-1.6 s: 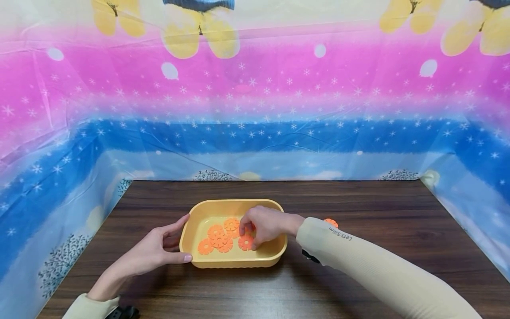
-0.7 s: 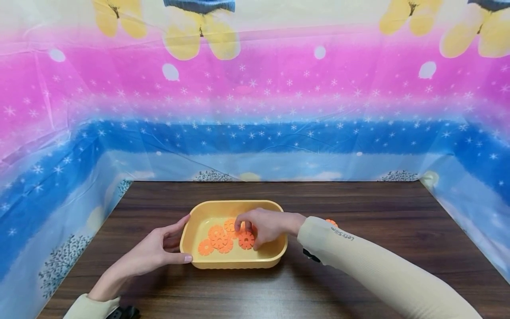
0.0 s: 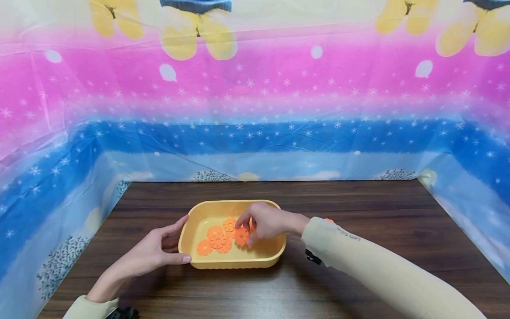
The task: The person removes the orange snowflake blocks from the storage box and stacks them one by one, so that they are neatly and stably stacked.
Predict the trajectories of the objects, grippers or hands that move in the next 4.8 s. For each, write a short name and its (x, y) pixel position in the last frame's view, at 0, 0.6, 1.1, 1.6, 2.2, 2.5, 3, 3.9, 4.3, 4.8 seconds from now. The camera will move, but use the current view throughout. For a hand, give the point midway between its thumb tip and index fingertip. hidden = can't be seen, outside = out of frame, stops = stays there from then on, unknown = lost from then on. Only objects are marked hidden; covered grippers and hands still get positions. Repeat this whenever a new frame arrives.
orange snowflake block: (242, 237) (251, 226) (271, 218) (294, 215) (320, 219) (329, 220) (331, 223) stops
right hand: (238, 232) (246, 224) (266, 216) (288, 213) (313, 216) (322, 217) (323, 219) stops

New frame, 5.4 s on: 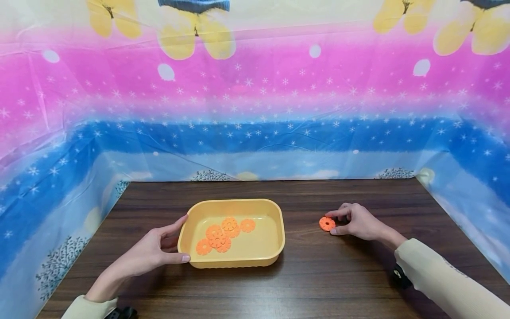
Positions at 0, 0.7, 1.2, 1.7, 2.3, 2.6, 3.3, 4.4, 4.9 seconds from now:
right hand: (320, 220) (318, 216) (300, 214) (281, 214) (265, 213) (259, 215) (243, 219) (223, 234) (218, 238)

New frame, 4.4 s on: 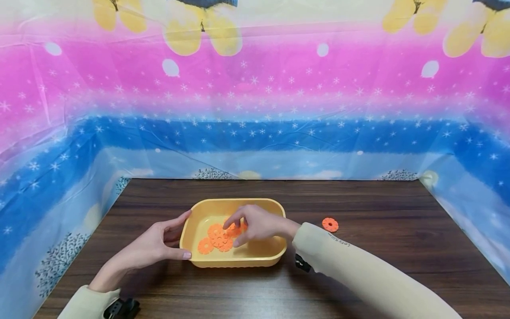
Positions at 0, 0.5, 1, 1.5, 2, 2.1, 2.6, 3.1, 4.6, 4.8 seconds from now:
light orange snowflake block: (219, 239) (219, 239) (219, 239) (220, 239) (226, 240) (226, 240) (226, 240) (227, 240) (227, 234) (228, 230)
right hand: (226, 233) (221, 238) (216, 237) (217, 235) (224, 234) (225, 235) (225, 236) (226, 237) (225, 229) (227, 227)

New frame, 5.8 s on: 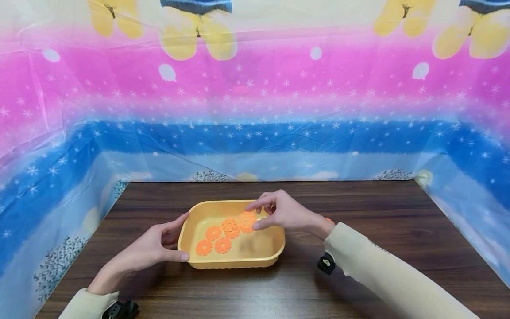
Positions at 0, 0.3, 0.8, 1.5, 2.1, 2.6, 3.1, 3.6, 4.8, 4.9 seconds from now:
light orange snowflake block: (248, 219) (257, 217) (275, 214) (303, 214) (322, 220) (328, 222) stops
right hand: (246, 216) (255, 214) (273, 211) (299, 211) (317, 216) (322, 218) stops

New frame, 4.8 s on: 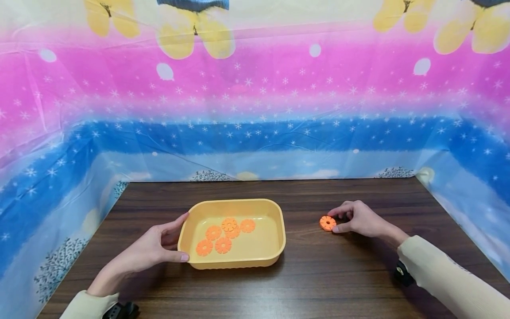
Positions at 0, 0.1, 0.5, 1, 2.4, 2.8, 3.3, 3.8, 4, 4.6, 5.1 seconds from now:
right hand: (323, 219) (322, 218) (323, 219) (313, 218) (260, 215) (242, 224) (230, 233) (224, 240) stops

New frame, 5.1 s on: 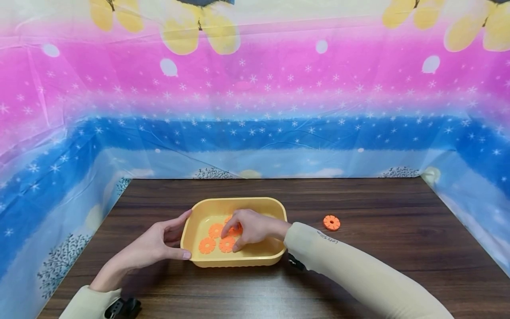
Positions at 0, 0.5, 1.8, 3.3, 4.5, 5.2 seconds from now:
orange snowflake block: (228, 244) (230, 244) (232, 240) (232, 240) (255, 219) (275, 215)
right hand: (225, 240) (227, 240) (230, 237) (229, 236) (250, 217) (270, 212)

